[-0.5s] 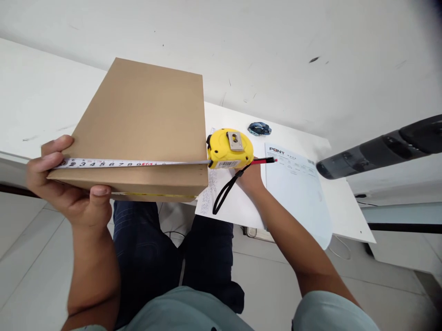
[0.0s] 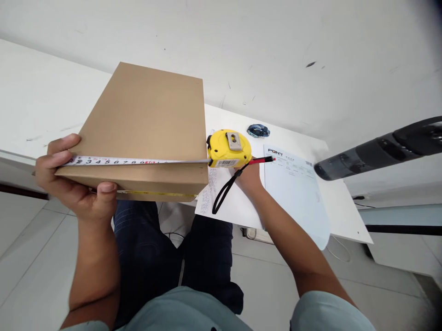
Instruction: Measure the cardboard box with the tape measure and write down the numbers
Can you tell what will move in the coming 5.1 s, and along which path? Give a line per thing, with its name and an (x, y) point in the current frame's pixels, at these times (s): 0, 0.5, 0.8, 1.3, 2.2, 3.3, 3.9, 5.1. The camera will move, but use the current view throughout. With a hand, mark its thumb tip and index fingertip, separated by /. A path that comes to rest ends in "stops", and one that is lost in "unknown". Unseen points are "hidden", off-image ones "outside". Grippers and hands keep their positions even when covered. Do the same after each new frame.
cardboard box with yellow tape: (144, 134) (144, 134) (144, 134) (144, 134) (120, 138) (105, 162) stops
yellow tape measure: (229, 150) (225, 151) (223, 155) (270, 246) (167, 278) outside (291, 219) (244, 150)
red and black pen: (258, 161) (216, 172) (207, 174) stops
left hand: (121, 195)/(75, 159) (105, 181)/(68, 163) (74, 187)/(67, 172) (114, 263)/(122, 285) (182, 164)/(165, 125) outside outside unknown
right hand: (232, 156)/(237, 163) (211, 165)/(212, 161) (237, 134)/(218, 132) (235, 255)/(263, 209) (182, 261)/(166, 256) unknown

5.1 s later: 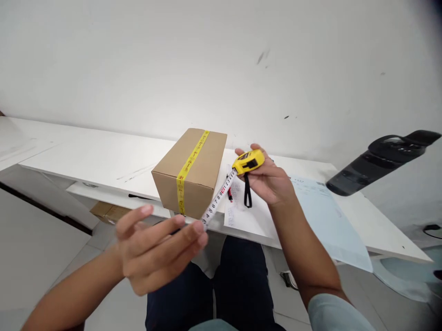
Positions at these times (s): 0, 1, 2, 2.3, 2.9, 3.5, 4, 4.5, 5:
cardboard box with yellow tape: (189, 172) (189, 172) (189, 172) (189, 172) (192, 155) (166, 159) (186, 166) stops
yellow tape measure: (249, 163) (223, 122) (257, 113) (264, 198) (224, 255) (205, 262) (222, 247) (232, 240) (258, 181)
right hand: (248, 171)/(250, 147) (218, 112)/(222, 114) (247, 100)/(251, 105) (270, 195)/(262, 182) (240, 244)/(221, 252) (214, 248)/(206, 259) (228, 253)/(218, 232) (227, 251)/(224, 235) (256, 188)/(264, 164)

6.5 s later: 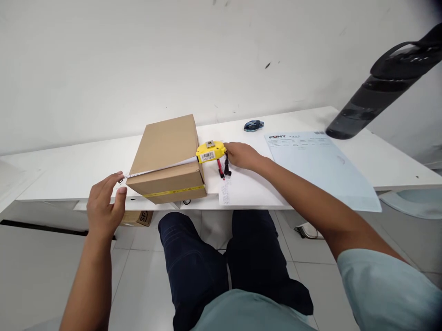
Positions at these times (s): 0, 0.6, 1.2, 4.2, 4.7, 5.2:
yellow tape measure: (211, 152) (210, 155) (209, 162) hidden (205, 166) (205, 165)
red and black pen: (220, 168) (226, 158) (247, 144) stops
left hand: (122, 187)/(123, 175) (121, 183)/(123, 175) (118, 173)/(123, 175) unknown
right hand: (225, 152)/(218, 150) (228, 155)/(225, 157) (232, 150)/(233, 149) (233, 157)/(236, 159) stops

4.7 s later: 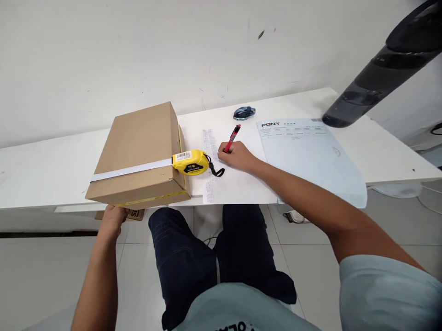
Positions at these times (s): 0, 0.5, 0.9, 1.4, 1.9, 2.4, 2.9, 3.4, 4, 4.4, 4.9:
yellow tape measure: (191, 163) (190, 162) (192, 162) (192, 162) (198, 162) (190, 170) (189, 169) (176, 151) (161, 151) (217, 153) (190, 163)
red and black pen: (231, 139) (232, 140) (232, 140) (230, 151) (205, 184) stops
left hand: (128, 206)/(121, 209) (134, 206)/(129, 210) (136, 207)/(131, 213) (129, 208)/(131, 214) (93, 200)/(92, 214) (71, 185)/(71, 204) (91, 184)/(75, 207) (59, 186)/(71, 195) (67, 198)/(78, 186) (54, 208)/(63, 199) (88, 208)/(91, 201)
right hand: (220, 155)/(222, 158) (219, 154)/(223, 157) (219, 151)/(223, 155) (234, 145)/(225, 139) (225, 147)/(217, 140) (189, 176)/(185, 161) (185, 170)/(190, 162) (178, 143)/(181, 135) (166, 166)/(163, 138) (223, 162)/(218, 140) (194, 179)/(189, 150)

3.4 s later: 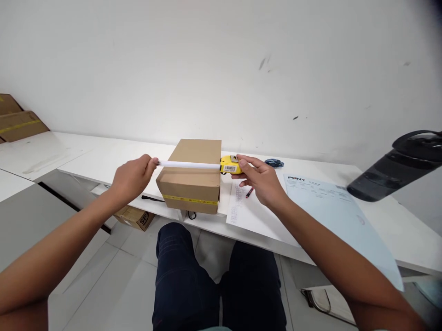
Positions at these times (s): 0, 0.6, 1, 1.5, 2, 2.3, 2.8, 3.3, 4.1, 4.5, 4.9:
yellow tape measure: (231, 165) (226, 161) (261, 174) (240, 175) (235, 189) (213, 220) (213, 219) (245, 186) (211, 141) (222, 123) (211, 131)
left hand: (156, 162)/(152, 171) (161, 169)/(160, 166) (142, 174)/(141, 172) (162, 181)/(158, 180) (161, 193)/(156, 190) (191, 183)/(186, 182) (222, 159)/(212, 154) (181, 160)/(186, 149) (193, 187)/(201, 188) (192, 200)/(193, 200) (193, 194)/(194, 195)
right hand: (238, 160)/(235, 157) (229, 169)/(228, 154) (265, 181)/(262, 168) (243, 184)/(240, 167) (244, 170)/(245, 170) (227, 201)/(230, 189) (202, 234)/(218, 204) (251, 191)/(248, 177) (211, 142)/(218, 133) (222, 122)/(228, 121) (213, 131)/(216, 129)

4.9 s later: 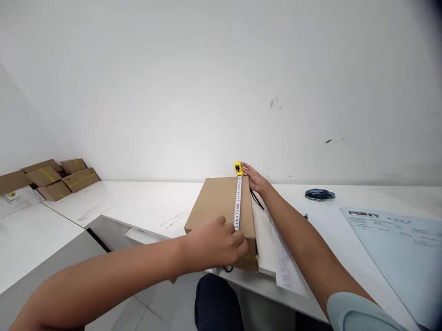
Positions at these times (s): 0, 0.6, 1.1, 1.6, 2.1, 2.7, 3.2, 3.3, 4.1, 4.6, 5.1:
cardboard box with yellow tape: (221, 213) (221, 213) (221, 213) (218, 203) (205, 218) (218, 211) stops
yellow tape measure: (239, 169) (261, 156) (370, 295) outside outside (262, 308) (280, 194) (269, 198) (298, 324) outside (292, 275)
left hand: (231, 244)/(233, 246) (229, 208)/(231, 210) (326, 317)/(356, 319) (245, 213)/(230, 196) (168, 202)/(180, 204) (236, 328)/(236, 317) (167, 219)/(172, 214) (175, 227)/(184, 215) outside outside (311, 293)/(298, 258)
right hand: (240, 167)/(243, 164) (262, 152)/(267, 149) (382, 299)/(358, 263) outside outside outside/(255, 263) (278, 196)/(280, 178) (269, 202)/(272, 182) outside/(294, 291) (328, 251)/(314, 239) (295, 218)/(294, 216)

